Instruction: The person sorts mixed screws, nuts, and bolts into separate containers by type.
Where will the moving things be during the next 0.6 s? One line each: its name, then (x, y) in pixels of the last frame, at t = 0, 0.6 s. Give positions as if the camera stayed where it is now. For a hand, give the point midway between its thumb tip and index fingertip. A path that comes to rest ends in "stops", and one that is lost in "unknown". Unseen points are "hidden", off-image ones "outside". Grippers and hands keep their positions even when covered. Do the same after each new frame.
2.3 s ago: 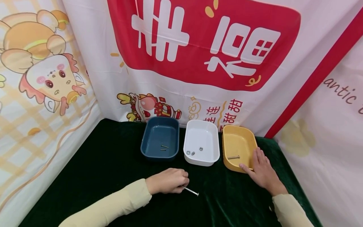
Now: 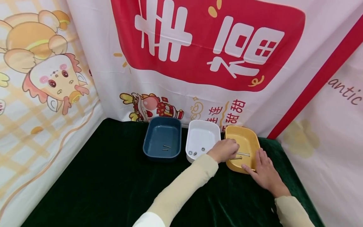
long silver bolt: (242, 154) (236, 163)

